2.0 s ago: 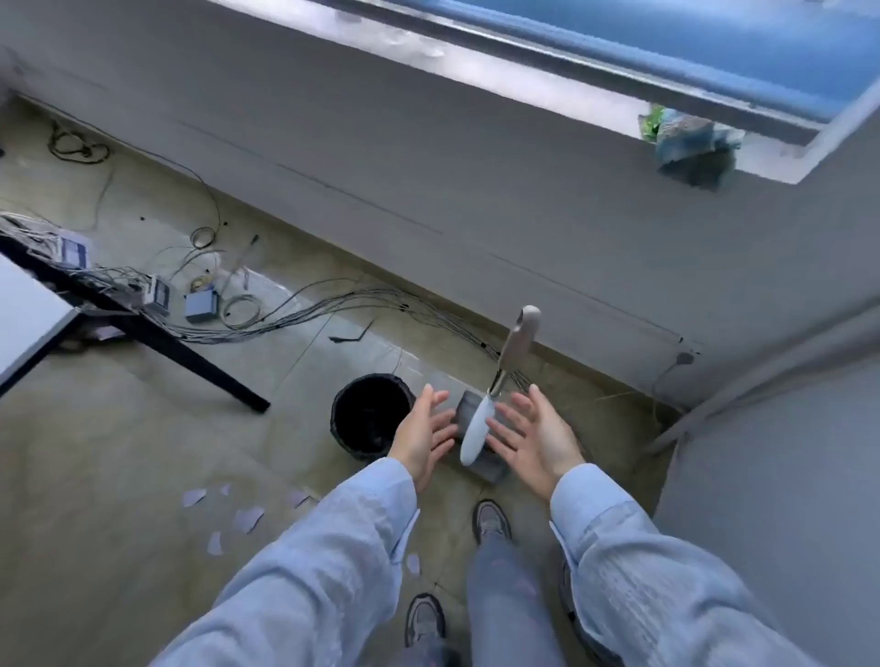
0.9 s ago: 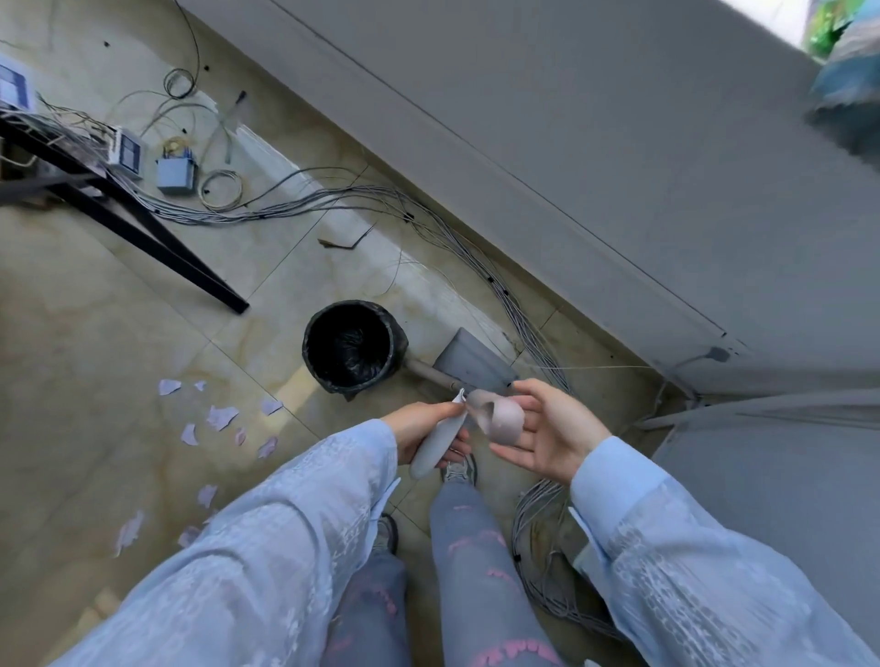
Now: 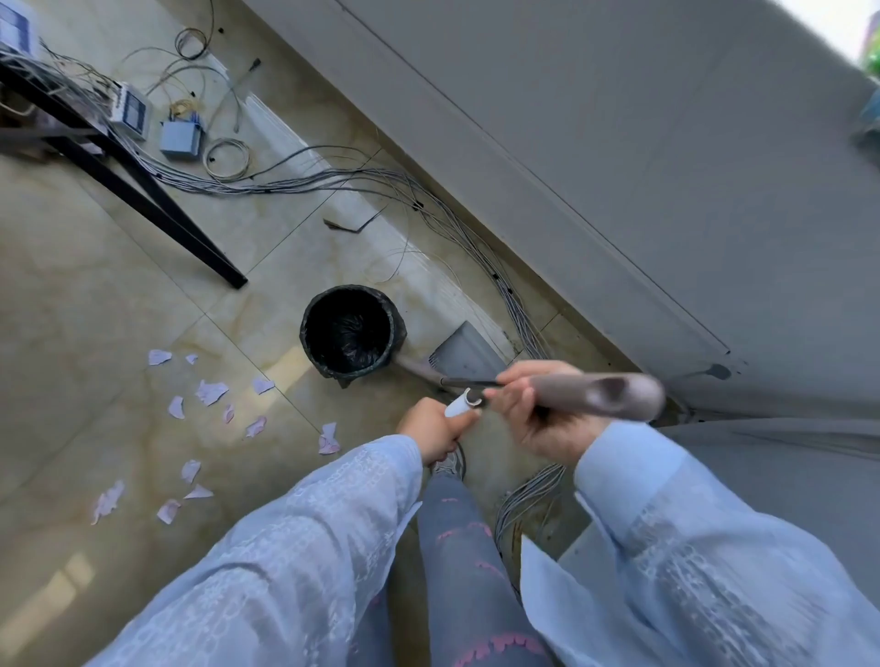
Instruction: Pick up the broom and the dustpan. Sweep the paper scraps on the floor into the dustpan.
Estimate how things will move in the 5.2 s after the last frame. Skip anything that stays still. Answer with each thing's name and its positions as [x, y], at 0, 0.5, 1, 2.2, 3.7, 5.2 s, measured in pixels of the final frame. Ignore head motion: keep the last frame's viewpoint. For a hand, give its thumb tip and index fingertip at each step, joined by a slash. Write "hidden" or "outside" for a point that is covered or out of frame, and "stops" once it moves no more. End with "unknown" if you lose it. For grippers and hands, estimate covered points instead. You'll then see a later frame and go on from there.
brown long-handled broom: [488, 386] [519, 455] outside outside outside outside
gray long-handled dustpan: [467, 363] [440, 404] [207, 662] outside outside outside
pale pink paper scraps: [212, 395] [212, 395] [212, 395] [212, 395] [212, 395] outside
left hand: [479, 408]/[457, 435] [425, 438]/[394, 473] [172, 665]/outside outside outside outside
right hand: [492, 384]/[496, 382] [540, 500]/[551, 471] outside outside outside outside

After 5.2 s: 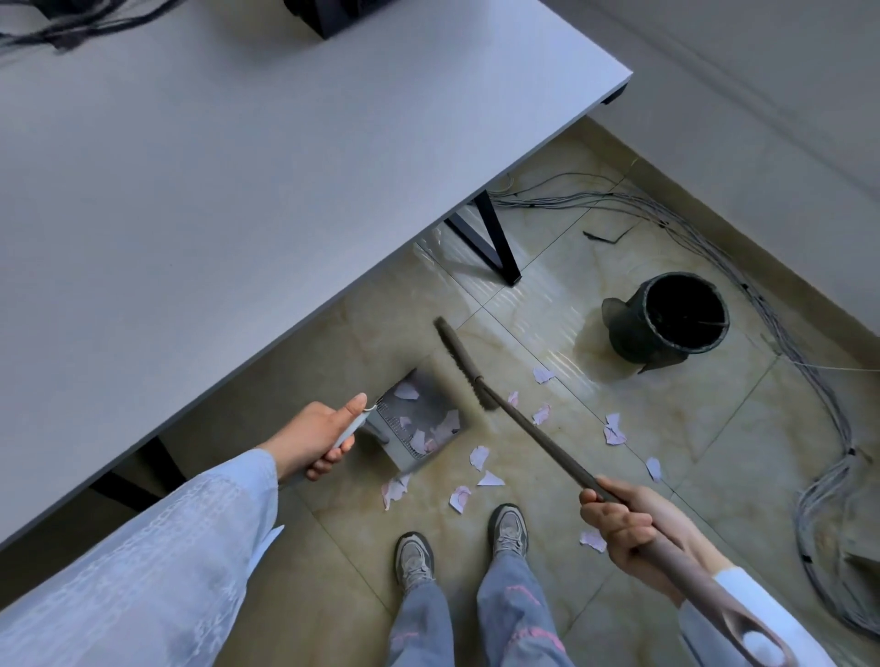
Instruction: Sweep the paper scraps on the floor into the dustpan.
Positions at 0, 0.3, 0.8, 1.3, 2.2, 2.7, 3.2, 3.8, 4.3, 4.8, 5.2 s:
brown long-handled broom: [561, 457] [641, 442] [702, 433] [665, 431] [656, 437] [648, 443] [600, 456] [630, 438] [563, 476] [623, 528] [605, 638]
gray long-handled dustpan: [414, 419] [470, 396] [531, 405] [547, 403] [545, 404] [532, 405] [524, 407] [513, 409] [497, 417] [487, 457] [415, 574]
pale pink paper scraps: [443, 432] [496, 414] [563, 425] [592, 420] [584, 420] [576, 422] [560, 425] [534, 415] [516, 429] [499, 491] outside
left hand: [368, 390]/[344, 442] [422, 371]/[394, 421] [494, 376]/[464, 416] [494, 363]/[467, 404] [493, 364]/[466, 406] [484, 361]/[450, 397] [477, 363]/[445, 400] [453, 370]/[420, 409] [450, 372]/[416, 411] [421, 410]/[383, 459] [303, 570]/[287, 599]
right hand: [617, 492]/[599, 487] [716, 494]/[692, 491] [715, 449]/[724, 458] [672, 439]/[684, 448] [669, 453]/[681, 462] [652, 460]/[665, 469] [614, 474]/[626, 484] [631, 458]/[643, 470] [575, 497]/[587, 515] [630, 545]/[642, 570] [623, 662]/outside

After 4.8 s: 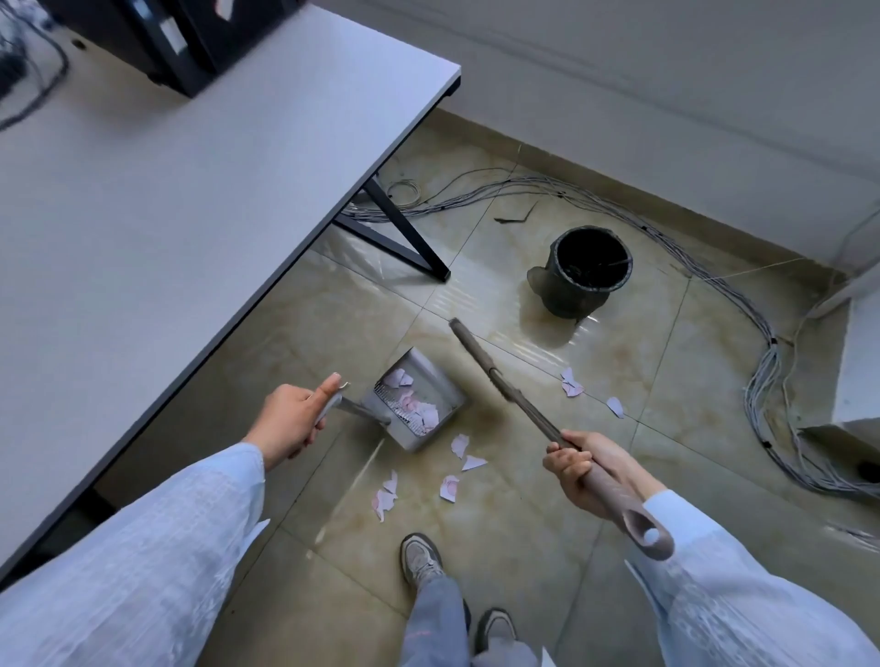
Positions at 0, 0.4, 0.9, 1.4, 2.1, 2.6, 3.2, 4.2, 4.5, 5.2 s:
brown long-handled broom: [540, 421] [535, 502] [450, 574] [371, 564] [331, 646] outside outside [567, 547] [597, 525] [521, 608]
gray long-handled dustpan: [414, 399] [369, 510] outside outside outside outside outside [361, 645] [407, 600] [420, 596]
pale pink paper scraps: [414, 408] [374, 521] outside outside outside outside outside [358, 654] [406, 605] [418, 602]
left hand: [342, 371]/[323, 428] [258, 525]/[259, 571] outside outside outside outside outside [292, 627]/outside [337, 594]/[313, 662] [354, 578]/[332, 648]
right hand: [553, 435]/[560, 445] [554, 517]/[562, 519] [474, 568]/[478, 585] [393, 562]/[389, 579] [355, 650]/outside outside outside [591, 557]/[601, 581] [609, 534]/[620, 545] [538, 625]/[551, 652]

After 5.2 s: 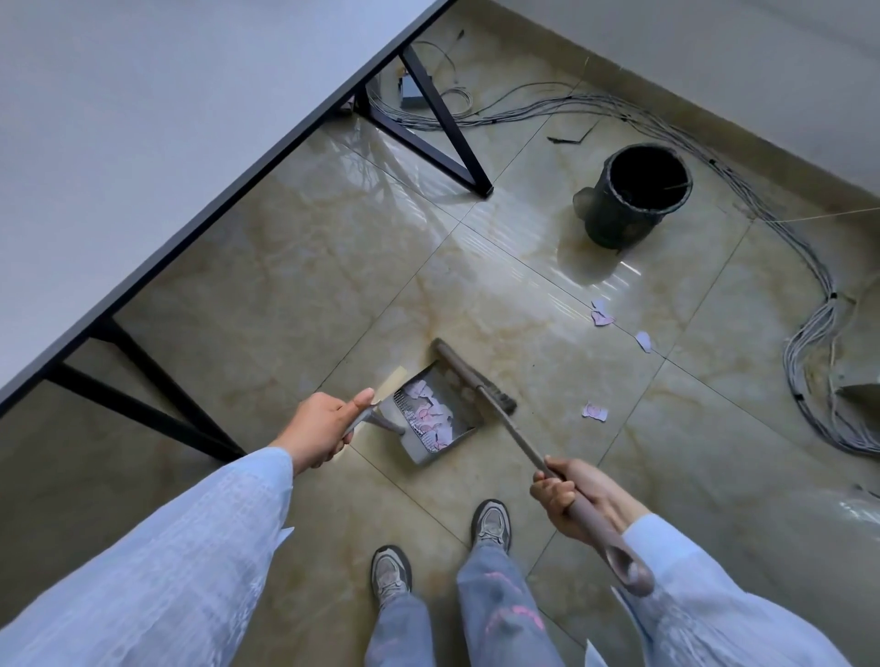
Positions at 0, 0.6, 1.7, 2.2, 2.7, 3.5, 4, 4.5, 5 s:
brown long-handled broom: [523, 443] [564, 431] [569, 466] [844, 399] [839, 329] [756, 299] [812, 316] outside [845, 494]
gray long-handled dustpan: [430, 413] [393, 442] [432, 414] [621, 318] [691, 261] [706, 242] [697, 251] [681, 316] [688, 437]
pale pink paper scraps: [428, 417] [390, 445] [429, 415] [618, 323] [689, 265] [705, 245] [694, 251] [677, 319] [684, 439]
left hand: [372, 387]/[347, 436] [323, 421]/[296, 474] [377, 386]/[348, 433] [562, 283]/[532, 324] [647, 218]/[616, 246] [671, 202]/[642, 228] [661, 212]/[631, 239] [624, 270]/[591, 299] [630, 383]/[596, 414]
right hand: [537, 461]/[545, 475] [581, 449]/[586, 464] [592, 495]/[597, 513] [857, 428]/[878, 436] [843, 348]/[858, 349] [751, 318]/[771, 319] [833, 343]/[846, 349] outside [849, 520]/[873, 536]

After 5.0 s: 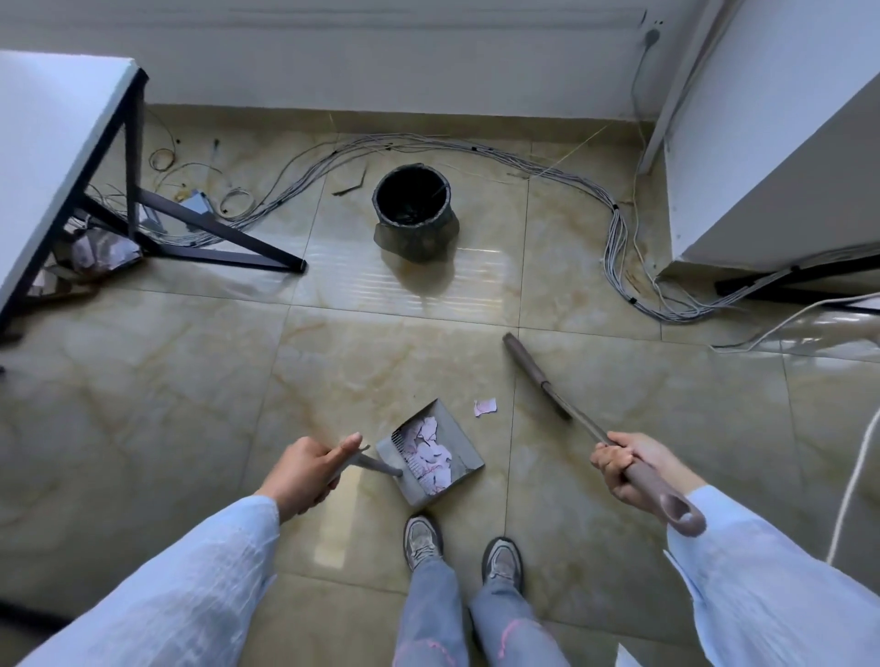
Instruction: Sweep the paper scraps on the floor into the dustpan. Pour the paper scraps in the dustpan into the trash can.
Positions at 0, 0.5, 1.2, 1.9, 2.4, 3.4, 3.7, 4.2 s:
brown long-handled broom: [582, 419] [522, 472] [551, 434] [506, 193] [519, 22] outside [486, 0] outside
gray long-handled dustpan: [430, 451] [436, 457] [408, 425] [290, 146] outside outside outside outside
pale pink paper scraps: [428, 455] [433, 461] [402, 429] [278, 144] outside outside outside outside
left hand: [361, 433]/[332, 485] [370, 437]/[343, 489] [323, 404]/[302, 462] [153, 98]/[135, 179] outside outside outside outside
right hand: [599, 437]/[605, 447] [536, 499]/[543, 514] [576, 456]/[586, 469] [540, 213]/[541, 212] [547, 40]/[553, 23] [512, 10]/outside [511, 12]/outside [516, 9]/outside

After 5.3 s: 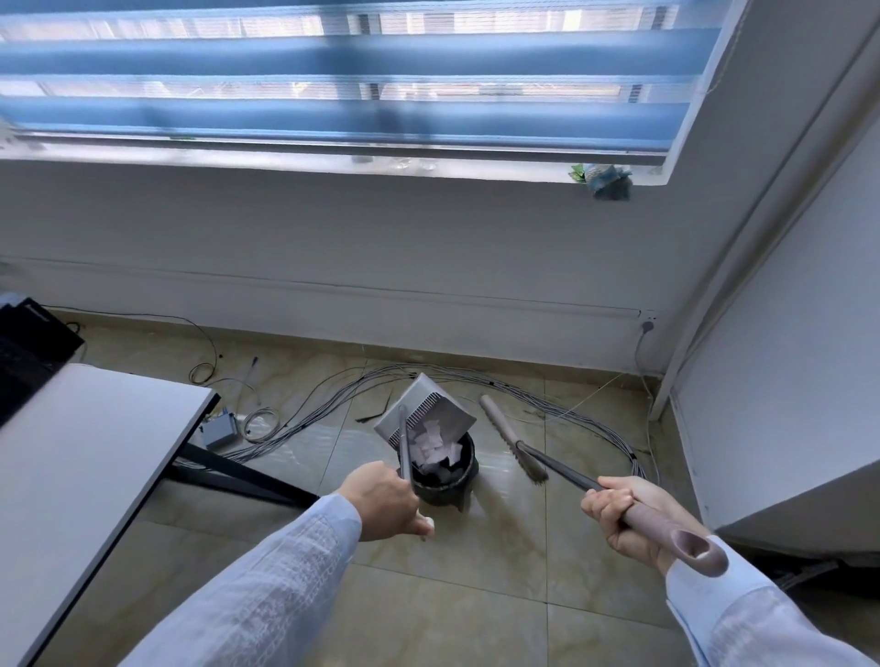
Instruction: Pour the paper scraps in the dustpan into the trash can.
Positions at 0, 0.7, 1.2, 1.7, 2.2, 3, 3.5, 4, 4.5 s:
brown long-handled broom: [568, 473] [574, 472] [584, 473] [584, 468] [584, 434] [595, 363] [655, 336] [625, 317] [600, 334]
gray long-handled dustpan: [425, 415] [429, 409] [436, 401] [446, 398] [443, 431] [480, 452] [562, 426] [557, 368] [544, 367]
pale pink paper scraps: [435, 451] [445, 476] [445, 476] [445, 476] [445, 476] [445, 476] [445, 476] hidden hidden
left hand: [427, 519]/[409, 505] [415, 547]/[392, 528] [425, 534]/[404, 513] [429, 512]/[398, 487] [439, 425]/[379, 428] [415, 255]/[385, 308] [498, 237]/[489, 288] [532, 283]/[530, 319] [524, 330]/[530, 359]
right hand: [590, 479]/[597, 486] [596, 475]/[605, 484] [609, 477]/[617, 483] [609, 471]/[618, 478] [608, 435]/[620, 433] [634, 293]/[638, 303] [697, 259]/[708, 266] [660, 273]/[668, 277] [631, 320]/[635, 313]

